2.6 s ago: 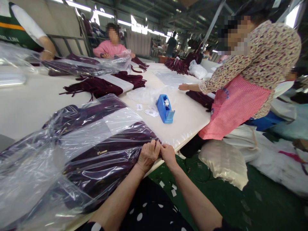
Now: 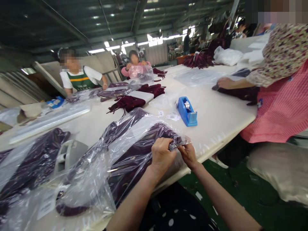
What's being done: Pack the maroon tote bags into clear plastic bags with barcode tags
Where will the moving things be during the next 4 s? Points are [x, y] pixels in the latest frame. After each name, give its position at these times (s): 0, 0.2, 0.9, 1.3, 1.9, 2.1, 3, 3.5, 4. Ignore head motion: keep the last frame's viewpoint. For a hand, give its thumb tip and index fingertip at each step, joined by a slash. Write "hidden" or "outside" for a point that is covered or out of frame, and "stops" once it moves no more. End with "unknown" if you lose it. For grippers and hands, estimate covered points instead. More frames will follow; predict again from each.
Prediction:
maroon tote bags in clear plastic bag: [128, 151] [131, 154] [140, 161] [150, 154] [153, 164] [161, 163] [139, 156] [126, 161] [127, 165]
left hand: [170, 148]/[173, 142] [170, 151]/[174, 145] [198, 198]/[189, 172] outside [124, 214]/[125, 199] [133, 217]/[132, 200] [103, 141]/[101, 143] [96, 166]/[93, 157] [67, 209]/[63, 213]
right hand: [177, 145]/[178, 138] [174, 148]/[174, 138] [173, 128]/[174, 131] [152, 129]/[155, 132] [169, 137]/[172, 133] [175, 135]/[180, 131] [155, 147]/[162, 143] [152, 173]/[152, 171] [161, 148]/[162, 150]

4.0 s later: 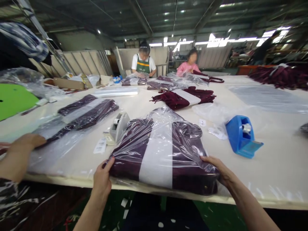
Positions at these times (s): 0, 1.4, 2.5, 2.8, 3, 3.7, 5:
maroon tote bags in clear plastic bag: [161, 153] [155, 140] [162, 140] [163, 137] [162, 138] stops
left hand: [114, 157]/[110, 158] [126, 143]/[124, 146] [144, 133]/[136, 129] [155, 166]/[159, 156] [156, 169]/[164, 161] [152, 173]/[158, 168] [154, 178]/[154, 172]
right hand: [200, 157]/[199, 159] [181, 151]/[180, 151] [173, 156]/[171, 161] [178, 161]/[170, 165] [179, 169]/[175, 172] [170, 176]/[165, 166] [162, 184]/[154, 179]

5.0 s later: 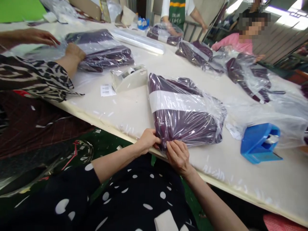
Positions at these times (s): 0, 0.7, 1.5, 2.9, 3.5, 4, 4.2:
maroon tote bags in clear plastic bag: [183, 113] [183, 112] [188, 113] [192, 112] [196, 105] [201, 99] [201, 99]
left hand: [164, 143]/[164, 139] [167, 137]/[163, 135] [172, 134]/[167, 133] [177, 135]/[176, 133] [183, 124]/[187, 120] [193, 119]/[209, 107] [192, 120]/[202, 118]
right hand: [169, 150]/[164, 144] [172, 155]/[173, 142] [178, 145]/[175, 139] unknown

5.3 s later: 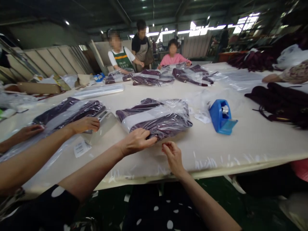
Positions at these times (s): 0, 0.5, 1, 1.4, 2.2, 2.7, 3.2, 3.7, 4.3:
maroon tote bags in clear plastic bag: [155, 119] [159, 116] [164, 111] [158, 120] [160, 117] [162, 118] [160, 119] stops
left hand: [151, 137]/[156, 137] [148, 135]/[155, 135] [146, 125]/[151, 123] [145, 151]/[151, 150] [146, 143]/[148, 143] [149, 142]/[149, 141] [147, 148]/[149, 148] [145, 151]/[148, 148] [148, 153]/[151, 140]
right hand: [164, 143]/[163, 143] [155, 137]/[157, 136] unknown

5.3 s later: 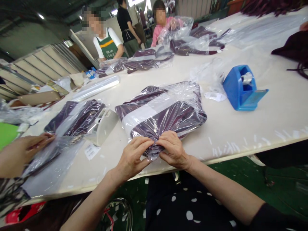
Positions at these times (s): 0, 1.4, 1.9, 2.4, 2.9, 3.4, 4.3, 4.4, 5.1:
maroon tote bags in clear plastic bag: [162, 114] hidden hidden [151, 121] [155, 122] [150, 123] [149, 122] [150, 122] [156, 123]
right hand: [160, 149]/[155, 145] [251, 84]/[254, 85] [265, 87]/[269, 89] [256, 100]/[255, 103] [182, 160]/[183, 161] [160, 162]/[166, 167] [158, 156]/[164, 163] [158, 157]/[163, 163] [163, 170]/[168, 169]

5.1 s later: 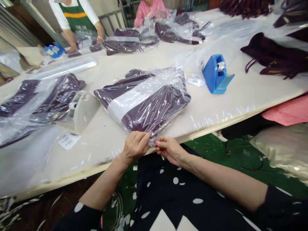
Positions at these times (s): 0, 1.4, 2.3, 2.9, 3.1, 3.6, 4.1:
maroon tote bags in clear plastic bag: [145, 101] [154, 92] [147, 99] [145, 101] [148, 107] [152, 111] [153, 112]
left hand: [149, 140]/[152, 135] [143, 122]/[145, 115] [147, 144]/[152, 136] [144, 145]/[151, 134] [123, 129]/[116, 122] [124, 116]/[121, 116] [120, 116]/[118, 116]
right hand: [154, 143]/[158, 143] [149, 123]/[152, 126] [178, 106]/[177, 105] [178, 99]/[183, 93] [179, 88]/[181, 89] [175, 97]/[175, 98] [175, 98]/[174, 98]

